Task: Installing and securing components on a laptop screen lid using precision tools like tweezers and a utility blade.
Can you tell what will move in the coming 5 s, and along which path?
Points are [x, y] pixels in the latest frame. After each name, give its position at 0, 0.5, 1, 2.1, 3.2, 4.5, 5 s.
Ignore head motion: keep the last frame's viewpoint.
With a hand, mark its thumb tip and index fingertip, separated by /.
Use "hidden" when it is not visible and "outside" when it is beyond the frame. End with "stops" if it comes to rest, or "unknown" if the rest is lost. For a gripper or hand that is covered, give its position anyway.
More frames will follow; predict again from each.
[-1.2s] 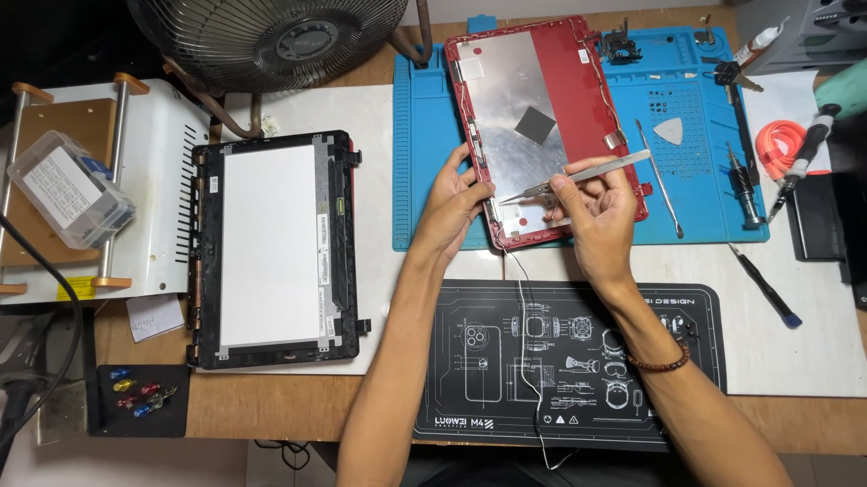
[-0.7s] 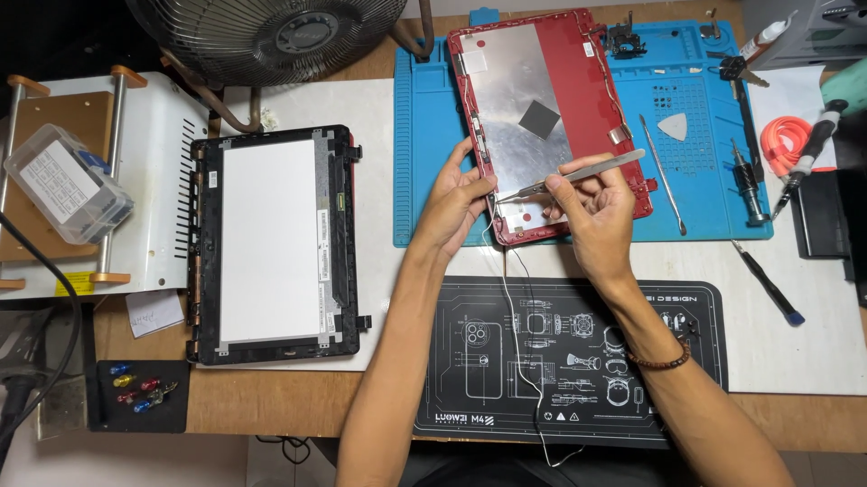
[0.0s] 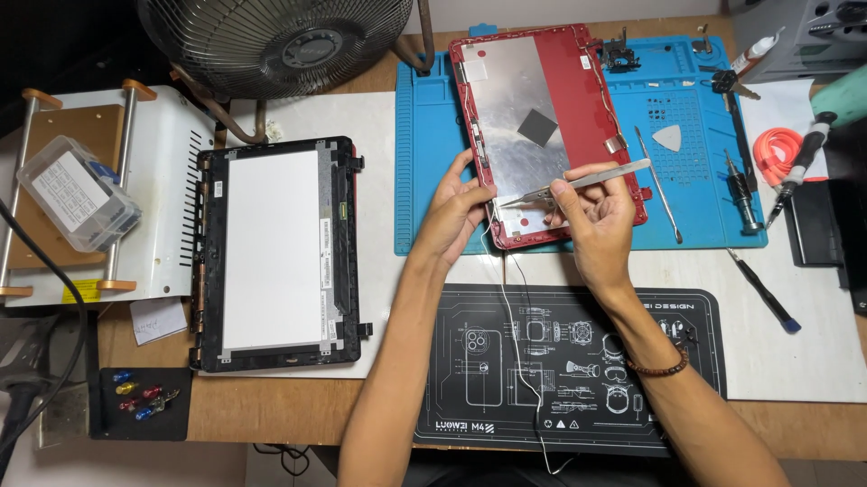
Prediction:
metal tweezers: [577, 183] [576, 195] [549, 207] [562, 194] [596, 178] [663, 275] [664, 147]
thin white and black antenna wires: [512, 331] [512, 331] [510, 336] [513, 335] [545, 313] [596, 256] [622, 176]
right hand: [557, 183]/[569, 175] [550, 195]/[565, 187] [518, 217]/[532, 201] [529, 200]/[543, 184] [594, 170]/[594, 162] [649, 298]/[645, 274] [671, 189]/[671, 143]

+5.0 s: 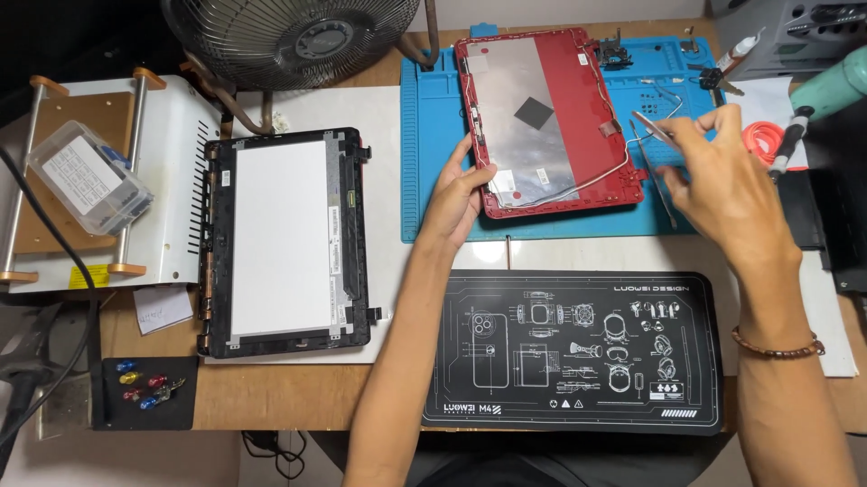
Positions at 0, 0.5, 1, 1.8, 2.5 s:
metal tweezers: [661, 134] [654, 118] [619, 148] [604, 155] [597, 162]
thin white and black antenna wires: [622, 162] [642, 126] stops
right hand: [669, 174]/[668, 130] [636, 122]/[647, 109] [613, 149]/[630, 131] [592, 162]/[596, 148] [581, 172]/[584, 157]

